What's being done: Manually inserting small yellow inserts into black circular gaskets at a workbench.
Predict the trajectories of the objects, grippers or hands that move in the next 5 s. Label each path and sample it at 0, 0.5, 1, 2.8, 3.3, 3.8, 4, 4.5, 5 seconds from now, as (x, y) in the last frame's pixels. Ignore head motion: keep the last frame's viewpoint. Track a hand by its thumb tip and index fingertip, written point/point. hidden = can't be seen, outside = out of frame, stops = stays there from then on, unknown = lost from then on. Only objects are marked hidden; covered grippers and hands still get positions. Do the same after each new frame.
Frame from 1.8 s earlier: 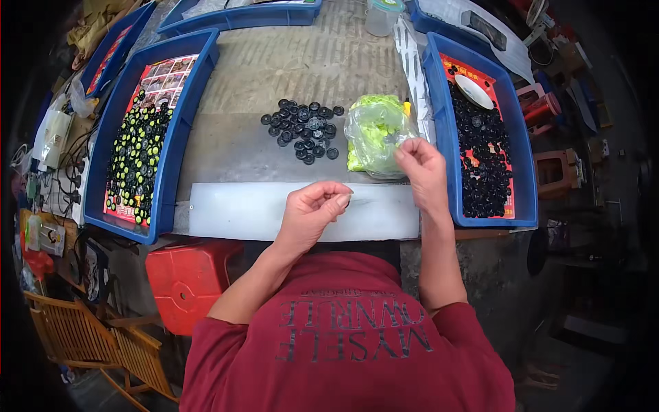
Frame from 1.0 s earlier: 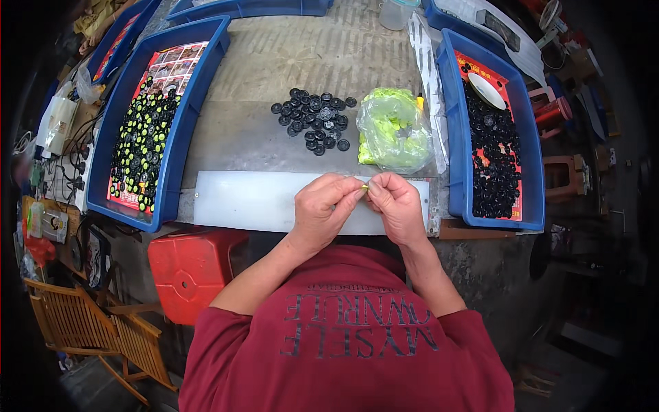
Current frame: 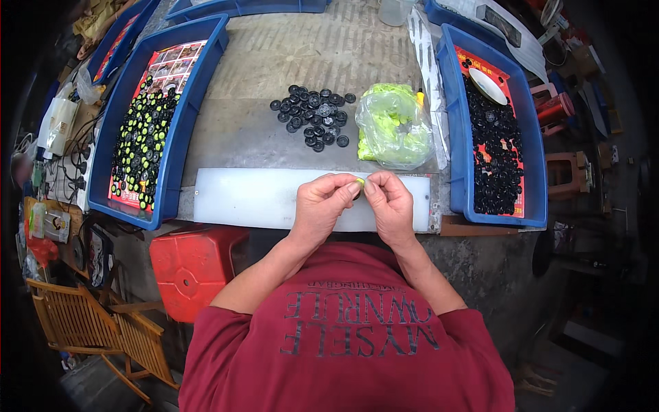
small yellow insert: (360, 180) (371, 180) (365, 189) stops
left hand: (359, 187)/(361, 183) (357, 191)/(362, 173) (358, 195)/(362, 179) (360, 195)/(366, 181) (360, 202)/(369, 185) (358, 200)/(367, 187) (357, 198)/(366, 187) (357, 193)/(365, 182) (354, 192)/(364, 180)
right hand: (368, 184)/(368, 186) (380, 178)/(378, 183) (373, 189)/(373, 193) (370, 192)/(368, 192) (368, 198)/(368, 199) (366, 198)/(368, 198) (366, 198)/(367, 196) (366, 192)/(367, 194) (370, 191)/(365, 194)

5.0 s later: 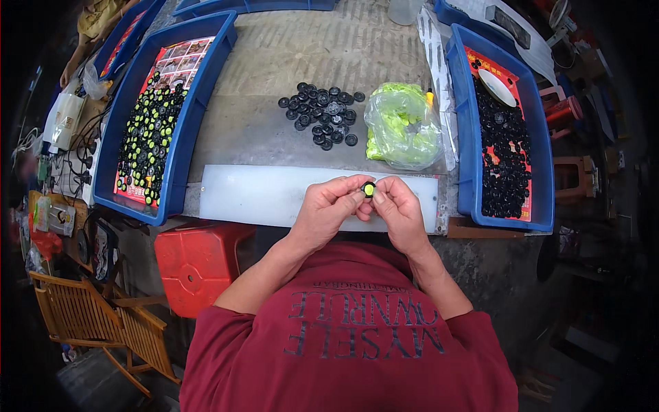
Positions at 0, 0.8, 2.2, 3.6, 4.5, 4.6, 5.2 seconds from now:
black circular gasket: (369, 190) (368, 190) (353, 179) hidden hidden hidden hidden
small yellow insert: (369, 191) (368, 191) (352, 181) hidden hidden hidden hidden
left hand: (361, 192)/(372, 180) (365, 197)/(374, 184) (349, 182)/(353, 170) (305, 125)/(304, 117) (369, 198)/(372, 179) (367, 199)/(372, 183) unknown
right hand: (378, 191)/(372, 194) (373, 195)/(373, 196) (374, 190)/(373, 193) (376, 195)/(378, 197) (380, 189)/(374, 195) (377, 190)/(373, 195) (402, 124)/(406, 120)

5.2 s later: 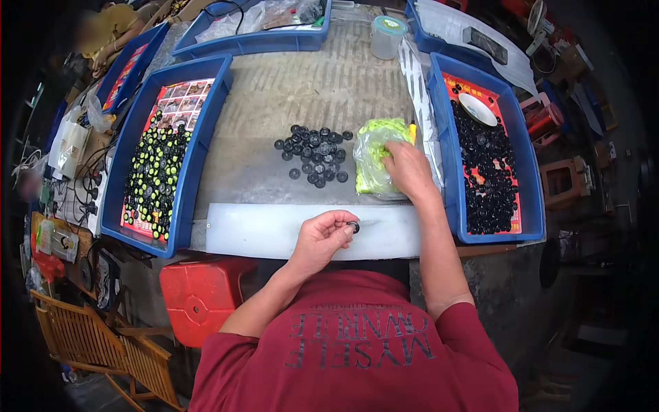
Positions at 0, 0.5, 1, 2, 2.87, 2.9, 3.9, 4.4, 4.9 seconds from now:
small yellow insert: hidden hidden hidden (369, 211) (368, 215) (369, 214) (364, 218) stops
right hand: (390, 157)/(393, 153) (397, 160)/(396, 158) (403, 159)/(399, 155) (377, 207)/(378, 188) (374, 213)/(371, 216) (375, 213)/(373, 216) unknown

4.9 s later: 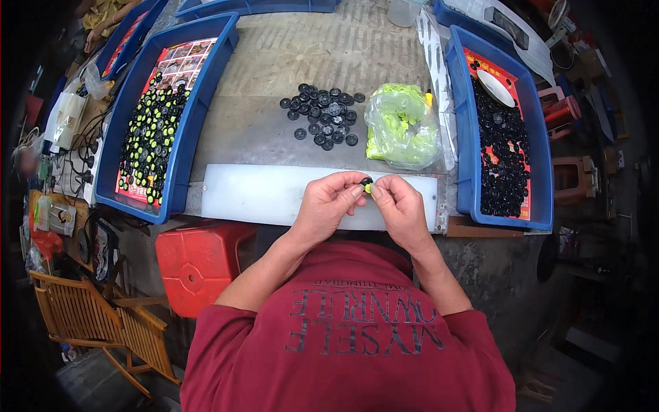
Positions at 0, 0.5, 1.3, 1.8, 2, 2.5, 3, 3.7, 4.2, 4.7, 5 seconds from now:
left hand: (360, 188)/(367, 178) (360, 188)/(367, 179) (362, 191)/(367, 180) (360, 190)/(364, 180) (361, 189)/(366, 179) (362, 192)/(368, 179) (367, 199)/(373, 186) (356, 183)/(364, 174) (149, 128)/(158, 110) (299, 131)/(297, 117) (302, 132)/(300, 126)

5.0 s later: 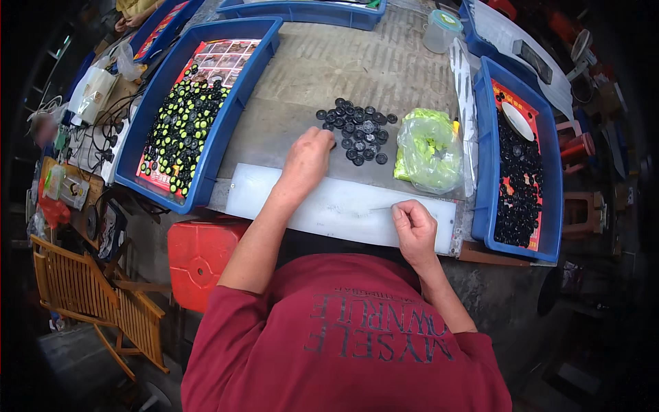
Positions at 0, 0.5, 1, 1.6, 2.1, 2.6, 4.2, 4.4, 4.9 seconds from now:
black circular gasket: (333, 145) (390, 205) (387, 197) (387, 201) (386, 201) (388, 203) hidden (387, 208) (389, 205)
left hand: (335, 145)/(333, 139) (386, 197)/(390, 199) (385, 197)/(390, 194) (384, 200)/(388, 197) (383, 200)/(387, 197) (387, 200)/(390, 195) (390, 214)/(394, 212) (386, 211)/(393, 200) (388, 212)/(394, 201)
right hand: (396, 209)/(399, 211) (397, 208)/(393, 211) (423, 188)/(422, 189) (430, 153)/(433, 151) (437, 150)/(438, 148) (423, 182)/(419, 182) (406, 211)/(404, 214) (406, 209)/(402, 214) (403, 207)/(399, 210)

